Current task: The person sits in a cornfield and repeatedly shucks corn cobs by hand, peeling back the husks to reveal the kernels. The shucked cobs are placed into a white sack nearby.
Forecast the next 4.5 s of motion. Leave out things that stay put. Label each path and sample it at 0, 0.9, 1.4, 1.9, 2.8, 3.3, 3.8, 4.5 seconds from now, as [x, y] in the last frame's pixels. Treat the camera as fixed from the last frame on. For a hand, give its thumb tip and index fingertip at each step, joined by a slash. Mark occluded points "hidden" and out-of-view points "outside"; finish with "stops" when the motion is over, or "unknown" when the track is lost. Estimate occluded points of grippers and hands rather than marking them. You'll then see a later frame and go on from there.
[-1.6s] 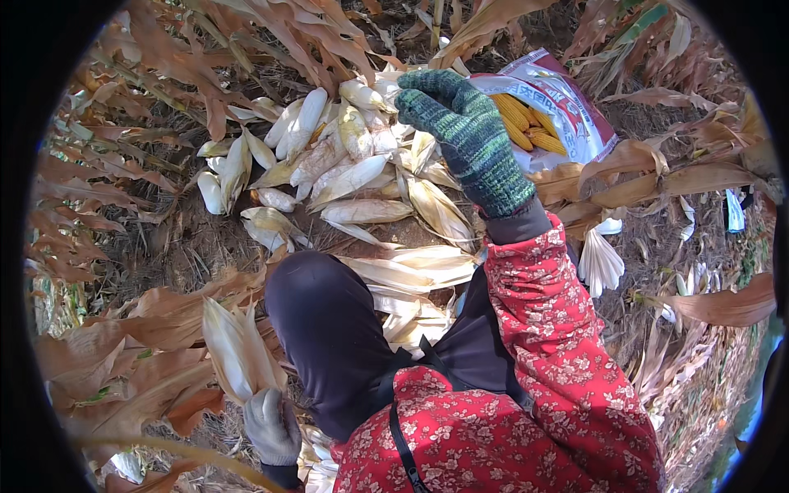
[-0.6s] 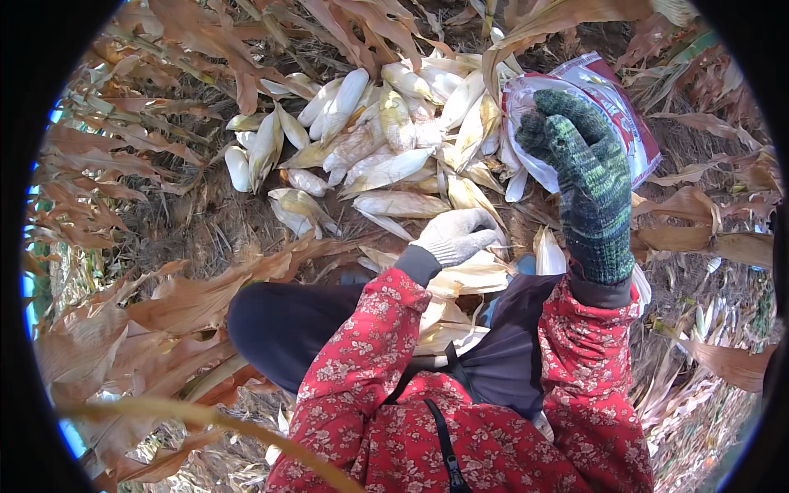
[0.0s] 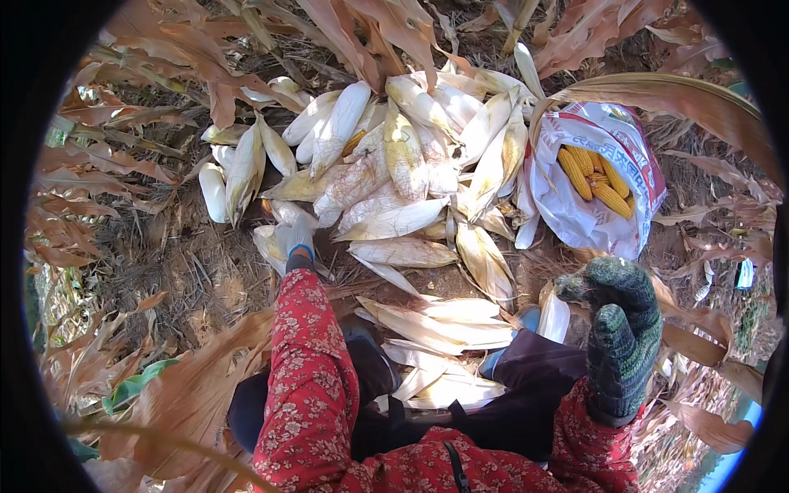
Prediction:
small ear of corn: [291, 214] [406, 258] [555, 383] [546, 345] [542, 331] [484, 367] [551, 339] [516, 371]
tuft of brown corn silk: hidden hidden hidden hidden hidden [555, 317] [653, 314] [570, 335]
long pale husk leaf: hidden hidden hidden hidden hidden hidden [353, 261] [364, 323]
left hand: [314, 209]/[302, 215] [396, 293]/[414, 250] [462, 402]/[481, 313] [461, 362]/[455, 297] [300, 292]/[290, 254] [429, 305]/[415, 281] [301, 260]/[303, 241] [455, 333]/[456, 290]
right hand: [602, 314]/[603, 269] [550, 343]/[547, 304] [554, 286]/[527, 251] [550, 251]/[537, 234] [579, 247]/[554, 217] [495, 295]/[492, 270] [593, 274]/[575, 234] [533, 296]/[526, 263]

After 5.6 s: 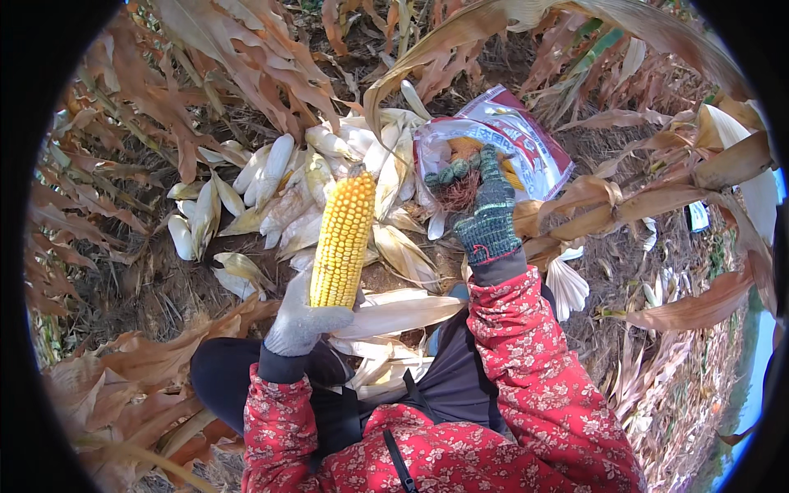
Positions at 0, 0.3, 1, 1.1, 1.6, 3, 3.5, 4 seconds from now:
small ear of corn: [343, 244] [205, 206] [236, 225] [245, 225] [303, 245] [438, 198] [408, 215] [397, 224]
tuft of brown corn silk: [459, 191] [358, 240] [385, 317] stops
long pale husk leaf: [397, 317] [297, 294] [323, 281] [323, 288] [338, 314] [325, 248] [380, 268] [339, 353]
left hand: [350, 317]/[347, 269] [238, 288]/[228, 239] [252, 307]/[248, 255] [261, 305]/[253, 252] [304, 312]/[293, 259] [266, 264]/[274, 260] [368, 283]/[337, 217] [366, 289]/[353, 269]
right hand: [487, 150]/[472, 160] [373, 288]/[372, 266] [396, 197]/[398, 180] [404, 176]/[407, 161] [351, 213]/[358, 198] [474, 158]/[444, 161] [431, 176]/[415, 180] [402, 191]/[396, 194]

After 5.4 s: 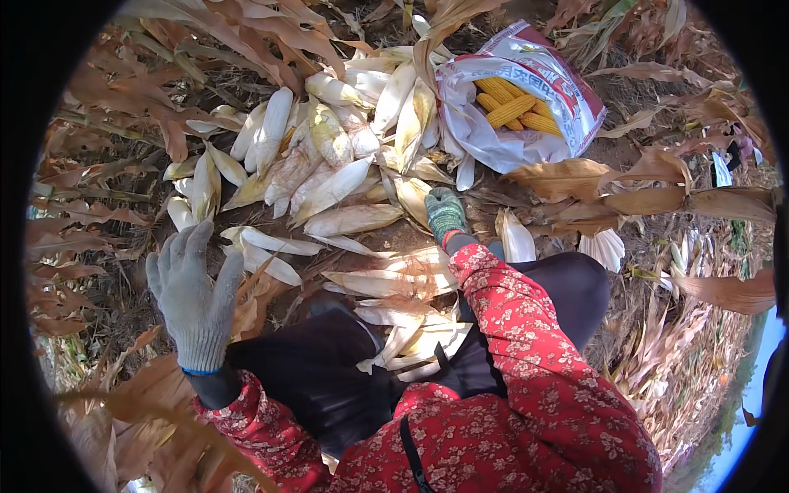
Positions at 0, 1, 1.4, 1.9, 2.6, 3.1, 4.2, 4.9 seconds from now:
large ear of corn in husk: [417, 201] [418, 199] [420, 199] [417, 207] [333, 147] [325, 223] [304, 122] [318, 126]
left hand: [231, 257]/[202, 224] [259, 272]/[234, 234] [265, 268]/[241, 231] [265, 266]/[241, 231] [270, 264]/[251, 231] [286, 279]/[319, 262] [325, 266]/[313, 290] [328, 267]/[314, 289]
right hand: [430, 198]/[432, 196] [424, 222]/[443, 194] [427, 223]/[447, 201] [427, 231]/[443, 210] [366, 193]/[370, 136] [391, 172]/[351, 136] [341, 100]/[338, 88] [357, 115]/[350, 98]

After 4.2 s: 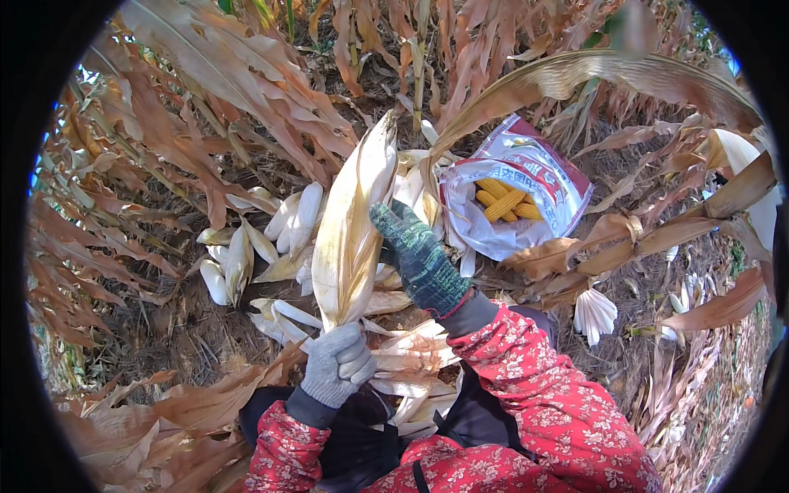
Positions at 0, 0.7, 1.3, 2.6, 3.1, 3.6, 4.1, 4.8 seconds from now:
large ear of corn in husk: [353, 224] [360, 227] [357, 227] [366, 229] [366, 230] [370, 219] [327, 282] [334, 285]
left hand: [354, 327]/[344, 343] [357, 327]/[345, 343] [354, 327]/[358, 334] [369, 328]/[372, 327] [370, 329]/[370, 330] [325, 291]/[305, 272] [316, 286]/[315, 282] [317, 299]/[312, 282]
right hand: [373, 211]/[368, 199] [382, 220]/[376, 206] [383, 221]/[372, 209] [395, 236]/[387, 214] [394, 236]/[386, 215] [398, 226]/[400, 204] [356, 289]/[349, 258] [377, 264]/[376, 247]

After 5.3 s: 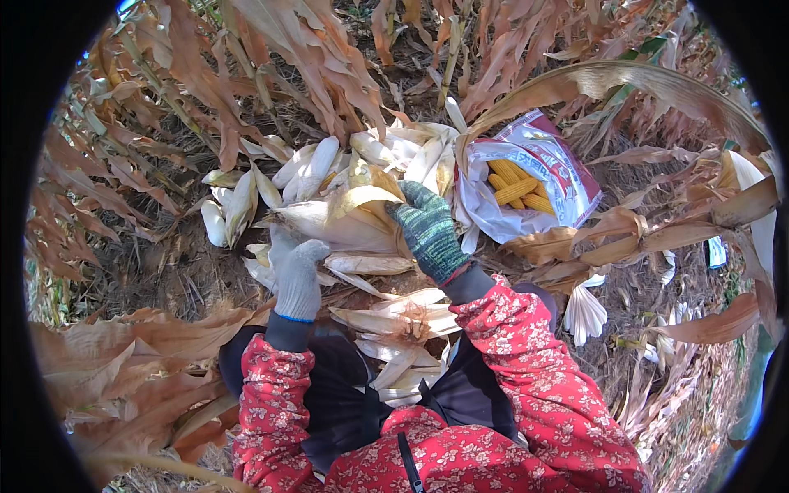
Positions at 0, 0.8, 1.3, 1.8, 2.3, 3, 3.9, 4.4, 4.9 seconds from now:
large ear of corn in husk: [339, 224] [267, 232] [258, 254] [315, 248] [319, 258] [293, 225] [342, 244] [354, 251] [375, 215]
bunch of corn husks: hidden [402, 201] [355, 277] [386, 308] [380, 315] [414, 233] [391, 348] [411, 354] [315, 245]
left hand: [319, 238]/[301, 210] [166, 235]/[183, 222] [216, 216]/[226, 212] [308, 218]/[321, 215] [318, 232]/[329, 228] [201, 221]/[220, 203] [329, 231]/[313, 204] [318, 234]/[323, 231] [290, 220]/[294, 217]
right hand: [387, 210]/[391, 193] [434, 190]/[433, 181] [458, 172]/[476, 148] [333, 268]/[340, 237] [337, 266]/[339, 242] [465, 172]/[460, 169] [338, 273]/[334, 238] [351, 251]/[337, 237] [400, 191]/[393, 187]

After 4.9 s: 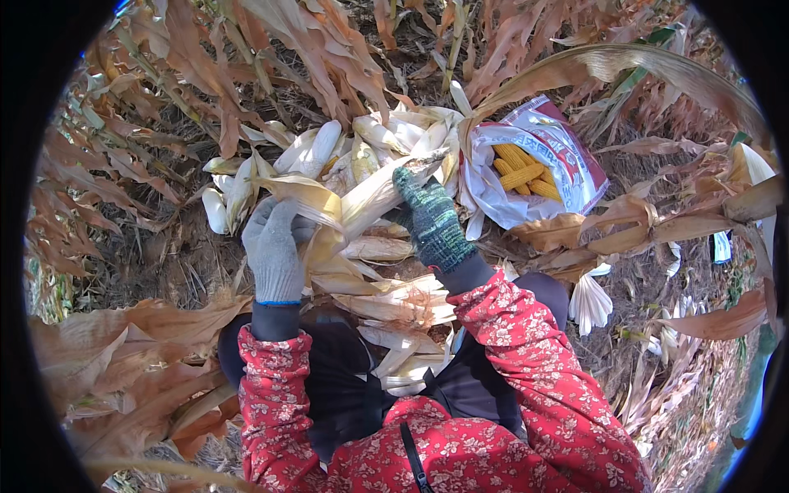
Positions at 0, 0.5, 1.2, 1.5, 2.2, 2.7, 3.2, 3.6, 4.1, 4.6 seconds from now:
large ear of corn in husk: [376, 197] [434, 149] [436, 174] [434, 161] [452, 167] [428, 157] [413, 184] [401, 207] [393, 204] [403, 205]
bunch of corn husks: [314, 228] [280, 195] [364, 288] [405, 292] [414, 309] hidden hidden hidden hidden hidden
left hand: [288, 203]/[293, 200] [201, 217]/[191, 215] [412, 258]/[392, 225] [414, 242]/[407, 231] [402, 328]/[390, 304] outside [397, 214]/[374, 176] [388, 230]/[373, 219] [374, 216]/[363, 210] [370, 214]/[359, 217]
right hand: [402, 173]/[395, 169] [488, 140]/[481, 127] [473, 145]/[434, 143] [428, 150]/[423, 144] [493, 126]/[459, 129] [490, 136]/[450, 117] [433, 166]/[411, 155] [404, 203]/[395, 198] [395, 200]/[392, 197] [412, 194]/[400, 191]

